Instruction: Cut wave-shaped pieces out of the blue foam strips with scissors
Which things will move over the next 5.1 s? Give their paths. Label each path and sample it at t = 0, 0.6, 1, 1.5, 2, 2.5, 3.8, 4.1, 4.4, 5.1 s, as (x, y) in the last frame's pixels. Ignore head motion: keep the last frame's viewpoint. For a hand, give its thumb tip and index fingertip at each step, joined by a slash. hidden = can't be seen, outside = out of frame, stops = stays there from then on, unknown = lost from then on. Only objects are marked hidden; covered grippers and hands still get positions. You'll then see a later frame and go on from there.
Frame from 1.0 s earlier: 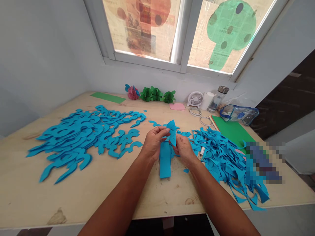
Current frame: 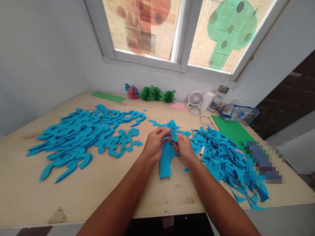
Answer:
small dark scissors: (173, 142) (173, 140) (174, 139) (174, 139) (174, 139) (174, 139) (174, 139) (177, 139) (184, 136) (179, 134)
left hand: (172, 130)/(168, 133) (172, 130)/(168, 132) (173, 131)/(170, 134) (172, 130)/(168, 133) (171, 129)/(169, 132) (173, 130)/(170, 133) (174, 131)/(171, 134) (171, 130)/(166, 131) (169, 130)/(163, 128) (171, 131)/(166, 129)
right hand: (175, 131)/(176, 142) (175, 130)/(175, 142) (175, 131)/(174, 142) (174, 131)/(172, 142) (174, 131)/(173, 142) (173, 132)/(173, 142) (174, 131)/(174, 142) (176, 129)/(174, 137) (186, 126)/(181, 139) (173, 133)/(176, 139)

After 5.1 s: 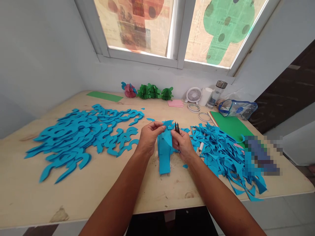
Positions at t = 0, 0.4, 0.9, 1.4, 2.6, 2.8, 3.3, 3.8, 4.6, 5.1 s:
small dark scissors: (177, 130) (181, 129) (183, 128) (174, 137) stops
partly cut blue foam piece: (168, 130) (172, 129) (172, 127) (170, 124) (170, 125) (170, 125) (170, 125) (170, 125) (169, 126) (168, 123)
left hand: (168, 128)/(164, 126) (172, 128)/(170, 126) (173, 130)/(168, 131) (168, 126)/(164, 128) (170, 127)/(166, 129) (170, 127)/(166, 129) (170, 127)/(166, 129) (170, 127)/(166, 129) (167, 128)/(164, 131) (166, 125)/(163, 128)
right hand: (171, 130)/(174, 136) (173, 129)/(175, 131) (177, 126)/(176, 131) (171, 128)/(167, 139) stops

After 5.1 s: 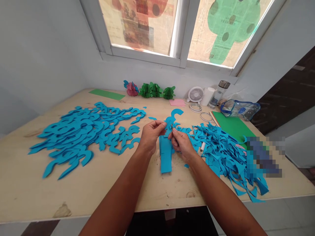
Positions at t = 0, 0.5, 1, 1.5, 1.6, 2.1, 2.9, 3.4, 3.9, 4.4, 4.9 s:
left hand: (168, 124)/(165, 127) (174, 125)/(171, 129) (173, 125)/(171, 129) (174, 125)/(171, 129) (174, 125)/(171, 130) (174, 126)/(171, 130) (170, 125)/(167, 128) (172, 125)/(169, 128) (171, 125)/(167, 127) (173, 126)/(168, 128) (174, 126)/(170, 129)

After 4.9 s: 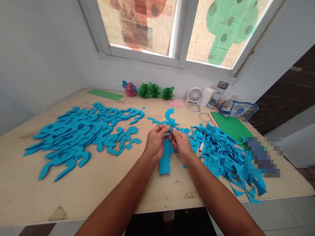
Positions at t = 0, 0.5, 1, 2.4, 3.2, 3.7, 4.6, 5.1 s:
small dark scissors: (172, 136) (173, 135) (174, 134) (179, 131) (183, 131) (181, 131) (186, 129) (192, 128)
partly cut blue foam piece: (170, 121) (170, 122) (170, 121) (171, 125) (174, 132) (172, 133) hidden hidden
left hand: (173, 127)/(168, 129) (173, 127)/(169, 130) (173, 127)/(170, 130) (171, 127)/(165, 124) (178, 142)/(174, 145) (137, 145)/(136, 151) (167, 133)/(163, 133) (176, 131)/(175, 133)
right hand: (173, 127)/(170, 139) (174, 127)/(173, 139) (175, 127)/(173, 139) (177, 126)/(175, 133) (176, 131)/(175, 134) (173, 131)/(173, 133) (180, 129)/(179, 131) (188, 127)/(185, 129)

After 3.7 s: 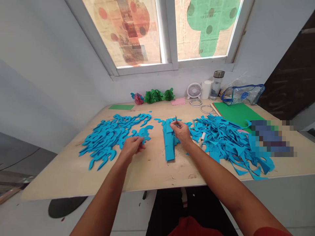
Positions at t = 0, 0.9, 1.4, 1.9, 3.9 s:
small dark scissors: (177, 123) (184, 121) (187, 118) (186, 118) (189, 111)
rectangular blue foam strip: hidden hidden hidden (174, 125) (151, 117)
long blue foam strip: (169, 144) (169, 145) (170, 149) (163, 149) (151, 145)
left hand: (144, 139)/(144, 144) (170, 128)/(167, 128) (177, 125)/(177, 127) (171, 127)/(172, 129) (151, 120)/(151, 121)
right hand: (170, 124)/(171, 126) (178, 121)/(178, 124) (183, 118)/(182, 121) (181, 120)/(179, 121) (182, 117)/(183, 118)

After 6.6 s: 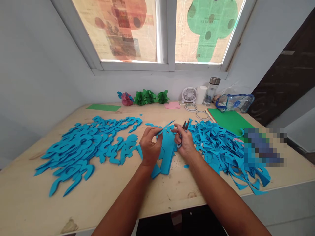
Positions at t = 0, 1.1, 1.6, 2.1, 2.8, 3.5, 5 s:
small dark scissors: (185, 128) (179, 129) (173, 134) (169, 137) stops
rectangular blue foam strip: (165, 128) (167, 133) (152, 127) (152, 128) stops
left hand: (161, 133)/(164, 132) (168, 135)/(164, 138) (160, 129)/(158, 131) (161, 129)/(160, 131) stops
right hand: (177, 125)/(176, 127) (170, 130)/(172, 132) (171, 126)/(165, 134) (167, 128)/(167, 141) stops

